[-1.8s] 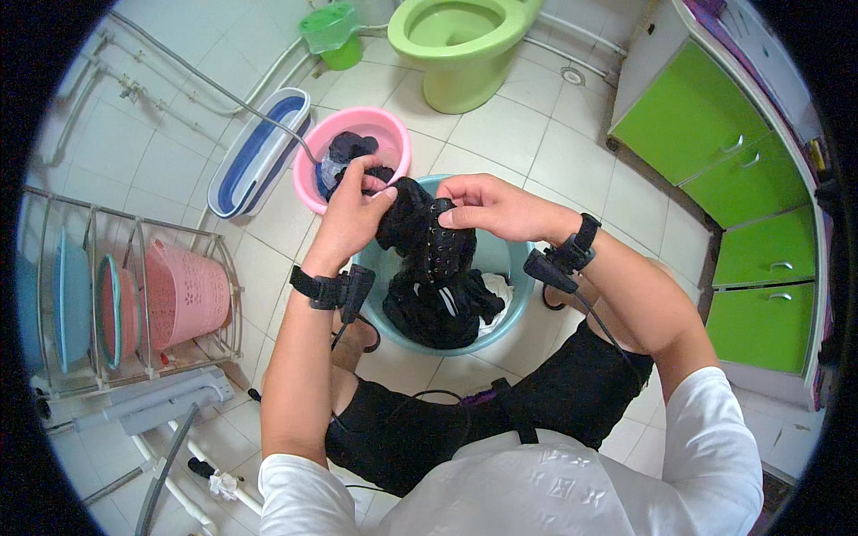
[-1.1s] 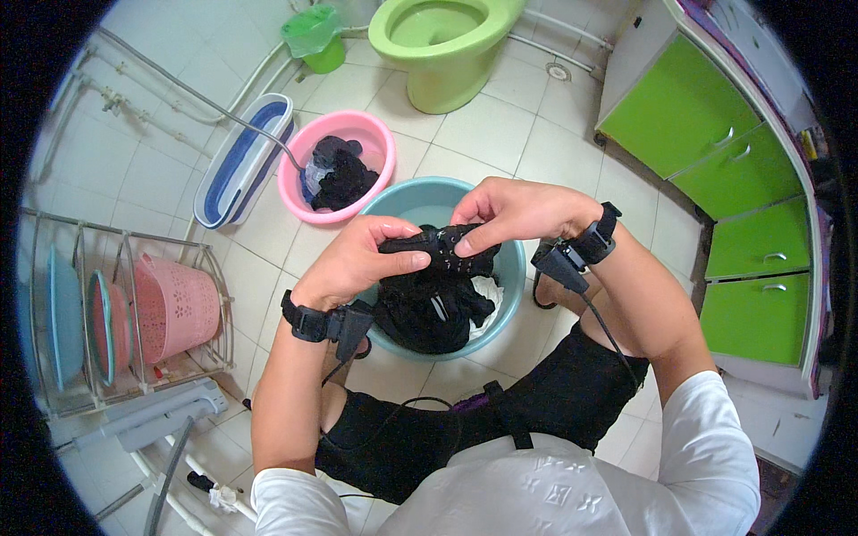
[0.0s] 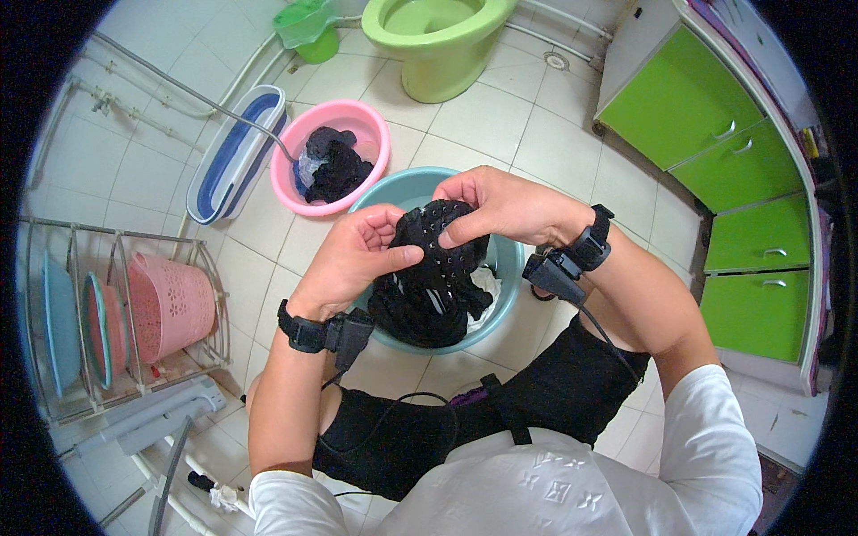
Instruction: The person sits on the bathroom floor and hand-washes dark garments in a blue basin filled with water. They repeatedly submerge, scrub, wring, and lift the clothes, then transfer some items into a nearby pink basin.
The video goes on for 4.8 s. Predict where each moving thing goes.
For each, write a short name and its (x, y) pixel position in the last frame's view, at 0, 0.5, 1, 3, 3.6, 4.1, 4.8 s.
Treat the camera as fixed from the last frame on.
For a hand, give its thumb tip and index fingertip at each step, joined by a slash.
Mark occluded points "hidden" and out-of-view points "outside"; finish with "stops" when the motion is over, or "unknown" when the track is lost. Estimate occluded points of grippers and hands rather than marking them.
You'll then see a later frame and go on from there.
black garment with hook fasteners: (437, 241) (440, 248) (443, 251) (439, 258) (438, 261) (435, 272) (438, 269)
left hand: (421, 254)/(423, 231) (421, 257)/(426, 246) (411, 237)/(417, 243) (416, 248)/(419, 240) (412, 249)/(416, 242) (414, 288)/(421, 270) (420, 277)/(426, 268)
right hand: (444, 245)/(436, 231) (441, 251)/(434, 235) (446, 245)/(435, 243) (434, 245)/(435, 236) (435, 247)/(431, 239) (442, 269)/(447, 256) (436, 273)/(437, 252)

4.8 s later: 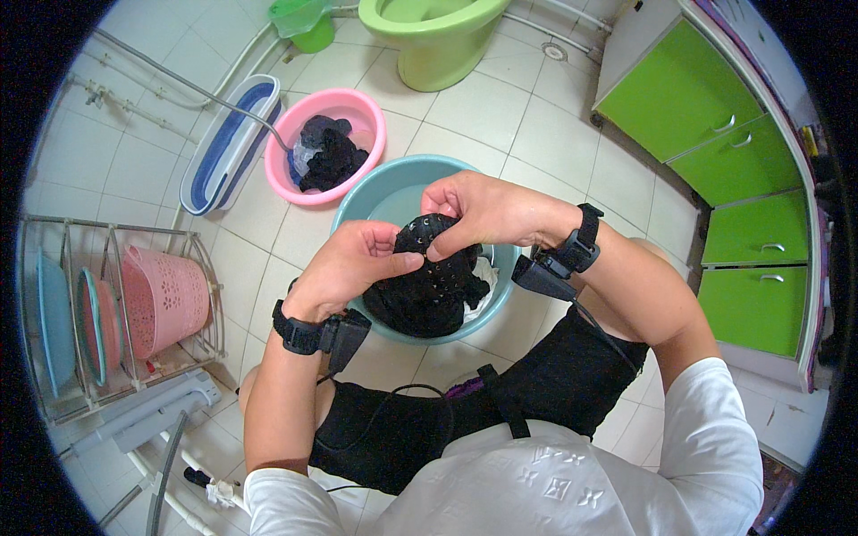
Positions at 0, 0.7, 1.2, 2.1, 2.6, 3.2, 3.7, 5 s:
left hand: (417, 264)/(424, 255) (419, 278)/(422, 268) (411, 274)/(423, 260) (411, 271)/(415, 263) (424, 287)/(429, 279) (422, 280)/(430, 267) (413, 278)/(422, 262) (407, 286)/(412, 274)
right hand: (433, 260)/(434, 238) (450, 277)/(448, 262) (434, 264)/(441, 263) (435, 258)/(439, 261) (455, 282)/(456, 277) (436, 269)/(436, 269) (433, 256)/(431, 260) (433, 273)/(426, 268)

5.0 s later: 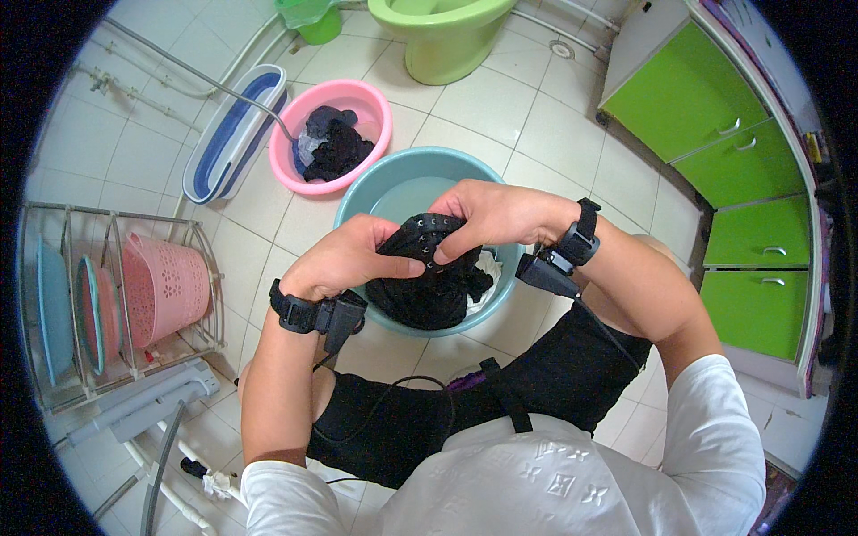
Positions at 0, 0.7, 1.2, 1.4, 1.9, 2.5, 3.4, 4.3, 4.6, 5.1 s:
black garment with hook fasteners: (429, 252) (435, 198) (427, 202) (432, 207) (419, 208) (419, 189) (424, 175) (428, 219) (433, 220) (420, 225)
left hand: (414, 275)/(419, 263) (392, 232)/(398, 218) (371, 197)/(364, 194) (387, 204)/(382, 190) (345, 213)/(333, 225) (337, 203)/(350, 166) (329, 181)/(342, 177) (406, 236)/(398, 232) (434, 241)/(413, 226) (390, 224)/(414, 220)
right hand: (441, 261)/(433, 257) (491, 209)/(495, 207) (481, 174)/(489, 166) (482, 191)/(492, 181) (480, 189)/(493, 157) (502, 134)/(504, 151) (529, 126)/(518, 125) (442, 206)/(451, 205) (437, 233)/(426, 209) (430, 227)/(440, 204)

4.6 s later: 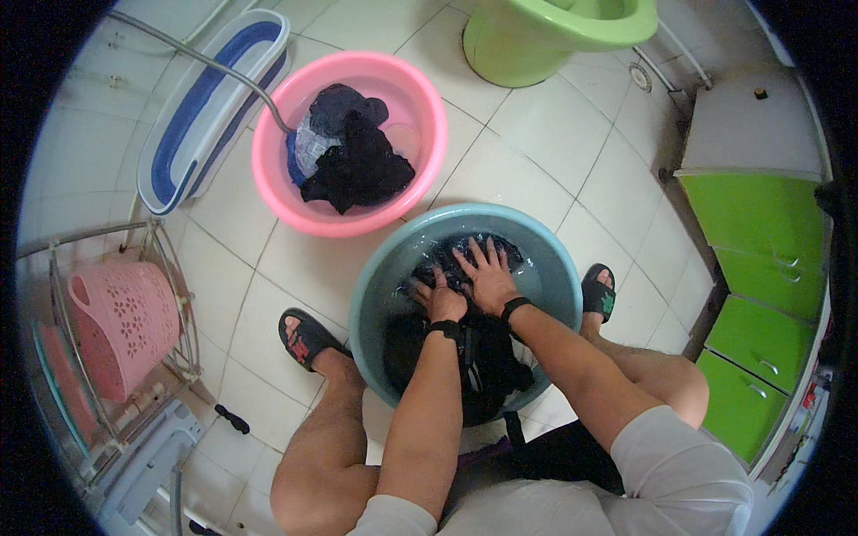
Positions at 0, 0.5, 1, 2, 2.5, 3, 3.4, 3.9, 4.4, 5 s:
black garment with hook fasteners: (463, 264) (447, 270) (457, 274) (444, 278) (454, 272) (460, 278) (443, 278) (447, 276) (451, 266) (452, 267)
left hand: (460, 290)/(436, 263) (411, 266)/(440, 260) (433, 260)/(448, 255) (422, 270)/(441, 266) (429, 273)/(446, 268) (436, 268)/(453, 266) (417, 266)/(441, 263) (424, 269)/(447, 264) (436, 274)/(446, 266) (429, 272)/(441, 262)
right hand: (468, 284)/(458, 252) (459, 274)/(474, 244) (450, 256)/(461, 255) (454, 284)/(452, 257) (463, 259)/(469, 230) (455, 259)/(462, 248) (438, 288)/(443, 283) (451, 279)/(450, 251) (468, 254)/(471, 228) (469, 257)/(467, 233)

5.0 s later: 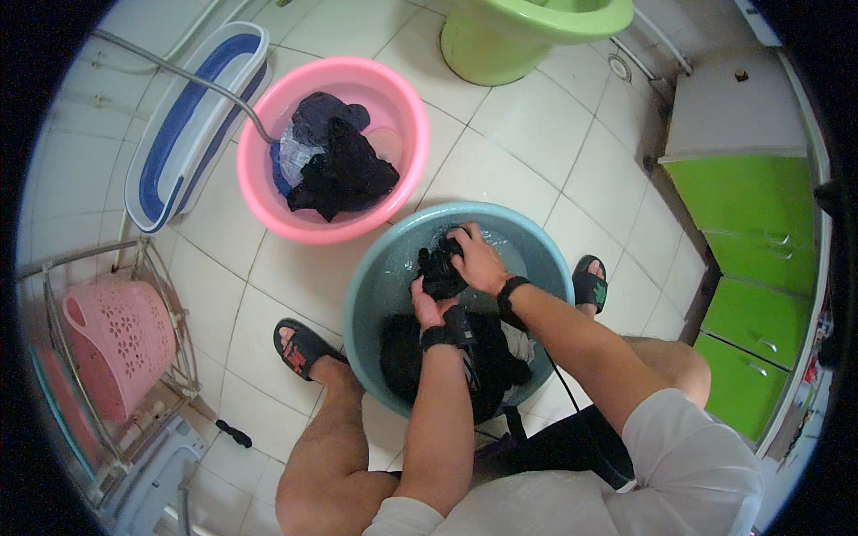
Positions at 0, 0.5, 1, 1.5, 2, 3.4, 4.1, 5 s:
left hand: (419, 274)/(431, 263) (412, 265)/(434, 261) (411, 272)/(438, 266) (411, 273)/(437, 264) (410, 282)/(429, 273) (420, 275)/(437, 269) (419, 277)/(414, 273) (426, 263)/(438, 268)
right hand: (458, 257)/(455, 232) (435, 267)/(445, 263) (437, 280)/(436, 275) (449, 276)/(457, 255) (460, 258)/(462, 235) (454, 261)/(458, 235) (468, 264)/(460, 260) (444, 261)/(453, 253)

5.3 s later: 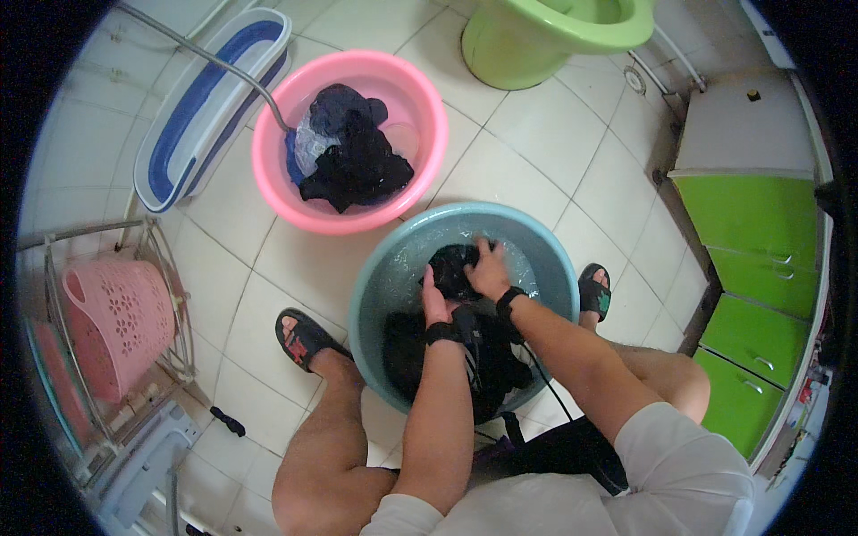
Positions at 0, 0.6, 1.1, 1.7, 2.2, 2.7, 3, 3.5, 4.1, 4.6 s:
left hand: (426, 262)/(444, 261) (423, 268)/(441, 267) (435, 261)/(443, 270) (424, 263)/(444, 266) (413, 263)/(442, 260) (430, 258)/(446, 262) (438, 256)/(453, 260) (426, 261)/(450, 262) (423, 261)/(448, 255) (445, 282)/(429, 275)
right hand: (468, 261)/(476, 239) (462, 258)/(467, 234) (451, 262)/(457, 254) (448, 269)/(455, 265) (444, 278)/(445, 268) (460, 272)/(468, 247) (458, 262)/(463, 258) (448, 276)/(451, 272) (447, 280)/(451, 272) (484, 267)/(478, 236)

